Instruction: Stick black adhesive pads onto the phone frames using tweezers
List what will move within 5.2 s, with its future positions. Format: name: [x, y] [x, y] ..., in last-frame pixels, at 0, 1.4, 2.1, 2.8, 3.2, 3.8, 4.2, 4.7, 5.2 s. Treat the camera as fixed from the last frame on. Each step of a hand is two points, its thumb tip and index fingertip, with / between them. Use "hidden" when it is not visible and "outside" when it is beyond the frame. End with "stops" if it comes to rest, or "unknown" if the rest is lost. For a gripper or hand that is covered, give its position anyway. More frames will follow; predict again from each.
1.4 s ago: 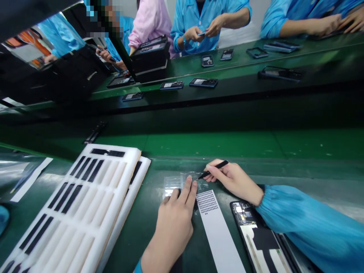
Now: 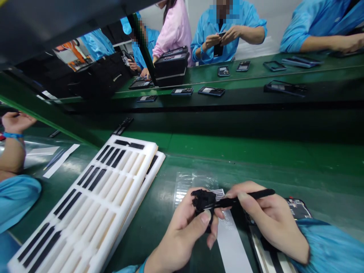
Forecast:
black tweezers: [242, 199] [291, 156] [245, 204] [243, 209] [240, 209] [233, 205] [233, 198] [281, 197] [278, 202]
small black plastic phone parts: [204, 203] [185, 187] hidden hidden hidden hidden hidden [207, 218] [197, 203]
left hand: [208, 212]/[214, 202] [201, 195]/[195, 186] [185, 229]/[211, 211] [185, 235]/[213, 215] [189, 235]/[211, 214] [191, 237]/[211, 215] [187, 239]/[210, 214] [201, 220]/[212, 205] [203, 204]/[205, 209]
right hand: [238, 192]/[228, 201] [295, 144]/[281, 154] [241, 202]/[235, 206] [237, 208]/[229, 207] [233, 210]/[224, 209] [224, 206]/[215, 209] [226, 197]/[218, 203] [272, 190]/[261, 204] [272, 196]/[262, 208]

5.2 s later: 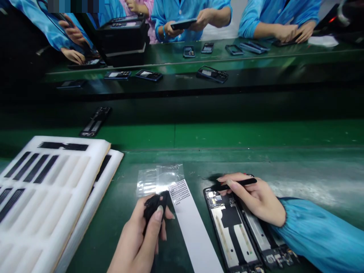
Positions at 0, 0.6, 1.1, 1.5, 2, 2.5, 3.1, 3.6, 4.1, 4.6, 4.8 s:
black tweezers: [233, 184] [284, 161] [272, 163] [263, 166] hidden hidden [175, 186] [163, 225] [158, 231] [156, 272] outside
small black plastic phone parts: [156, 206] outside outside outside outside [171, 243] [137, 244] [130, 250] [138, 260] outside outside
black and silver phone frame: [231, 229] [231, 229] [231, 229] [231, 229] [234, 227] [208, 144] [190, 142] stops
left hand: [161, 207]/[167, 209] [213, 261]/[229, 244] outside/[260, 268] outside/[252, 261] [190, 268]/[198, 237] [159, 262]/[181, 233] [127, 249]/[144, 223] outside/[141, 241] outside/[148, 249] outside/[135, 270] outside/[140, 269]
right hand: [228, 181]/[221, 193] [285, 155]/[267, 149] [278, 153]/[256, 151] [266, 156]/[249, 154] [258, 267]/[248, 244] [206, 164]/[210, 156] [167, 170]/[172, 190] [153, 221]/[156, 230] [151, 228]/[147, 236] [151, 259]/[135, 256] [152, 261]/[133, 263]

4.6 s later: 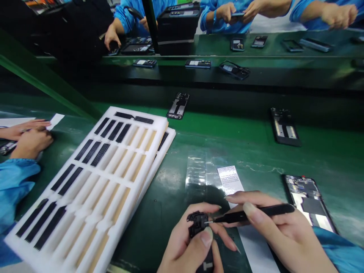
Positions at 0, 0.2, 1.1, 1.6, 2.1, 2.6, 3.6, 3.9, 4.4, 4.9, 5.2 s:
black tweezers: [250, 214] [253, 215] [265, 152] [246, 152] [247, 153] [260, 192] [286, 178] [263, 178] [254, 181] [254, 181] [240, 170]
small black plastic phone parts: [199, 227] [201, 228] [194, 206] [199, 204] [204, 202] [210, 199] [209, 198] [222, 196] hidden hidden hidden
left hand: [211, 230]/[219, 213] [214, 231]/[222, 214] [204, 202]/[204, 187] [192, 212]/[212, 186] [193, 211]/[212, 186] [217, 200]/[222, 193] [216, 199]/[217, 185] [211, 206]/[228, 189] [207, 206]/[225, 187] [210, 207]/[226, 189] [210, 209]/[225, 189]
right hand: [240, 206]/[224, 202] [242, 208]/[227, 205] [261, 148]/[251, 155] [242, 146]/[234, 152] [240, 147]/[233, 152] [252, 188]/[241, 192] [272, 174]/[258, 177] [258, 175]/[248, 179] [248, 180]/[240, 182] [246, 182]/[238, 184] [235, 173]/[233, 184]

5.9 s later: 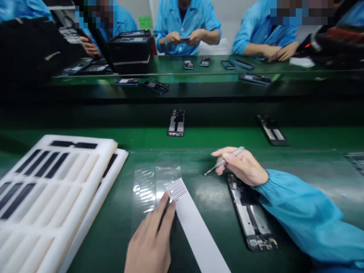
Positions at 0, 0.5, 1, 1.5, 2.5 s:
black tweezers: [224, 161] [260, 173] [276, 157] [280, 154] [276, 156]
right hand: [221, 158]/[211, 160] [252, 168]/[241, 170] [277, 153]/[264, 155] [288, 147]/[271, 150] [283, 147]/[266, 152]

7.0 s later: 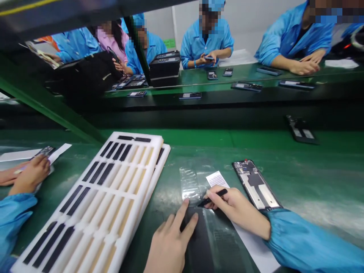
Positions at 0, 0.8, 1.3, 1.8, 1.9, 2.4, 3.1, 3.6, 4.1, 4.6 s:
black tweezers: [212, 198] [227, 210] [229, 211] [269, 154] [251, 165] [239, 181] [239, 211] [223, 154] [222, 155] [234, 158]
small black plastic phone parts: [187, 220] [191, 227] [194, 227] [177, 216] [178, 213] [189, 220] [200, 229] [200, 209] [201, 190] [201, 172]
left hand: [174, 234]/[196, 215] [197, 223]/[206, 212] [200, 222]/[209, 210] [182, 206]/[183, 196] [184, 204]/[182, 193] [200, 218]/[217, 195] [204, 249]/[218, 230] [192, 187]/[205, 171] [192, 179]/[204, 165] [206, 170]/[208, 167]
right hand: [206, 193]/[205, 204] [226, 202]/[215, 221] [226, 203]/[213, 216] [259, 151]/[247, 156] [247, 157]/[240, 165] [237, 176]/[231, 183] [238, 209]/[233, 216] [221, 146]/[217, 154] [220, 150]/[215, 158] [231, 151]/[222, 158]

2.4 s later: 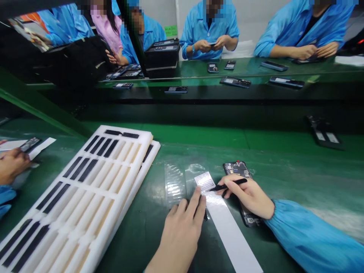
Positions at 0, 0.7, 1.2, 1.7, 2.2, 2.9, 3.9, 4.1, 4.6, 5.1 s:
black tweezers: [227, 185] [223, 217] [213, 155] [212, 156] [222, 161] [222, 170] [228, 179] [228, 181] stops
small black plastic phone parts: [169, 225] [183, 231] [184, 212] [186, 193] [188, 174] [194, 178] hidden hidden hidden hidden
left hand: [183, 222]/[203, 197] [184, 253]/[201, 233] [177, 188]/[193, 172] [179, 180]/[194, 165] [192, 172]/[196, 169] [199, 179]/[205, 181] [184, 212]/[206, 194] [185, 210]/[205, 195] stops
right hand: [224, 179]/[219, 187] [222, 215]/[216, 222] [211, 146]/[207, 154] [210, 151]/[206, 158] [219, 153]/[210, 160] [221, 164]/[211, 169] [226, 178]/[220, 183] [226, 181]/[219, 183] [226, 184]/[218, 185] [223, 183]/[215, 184]

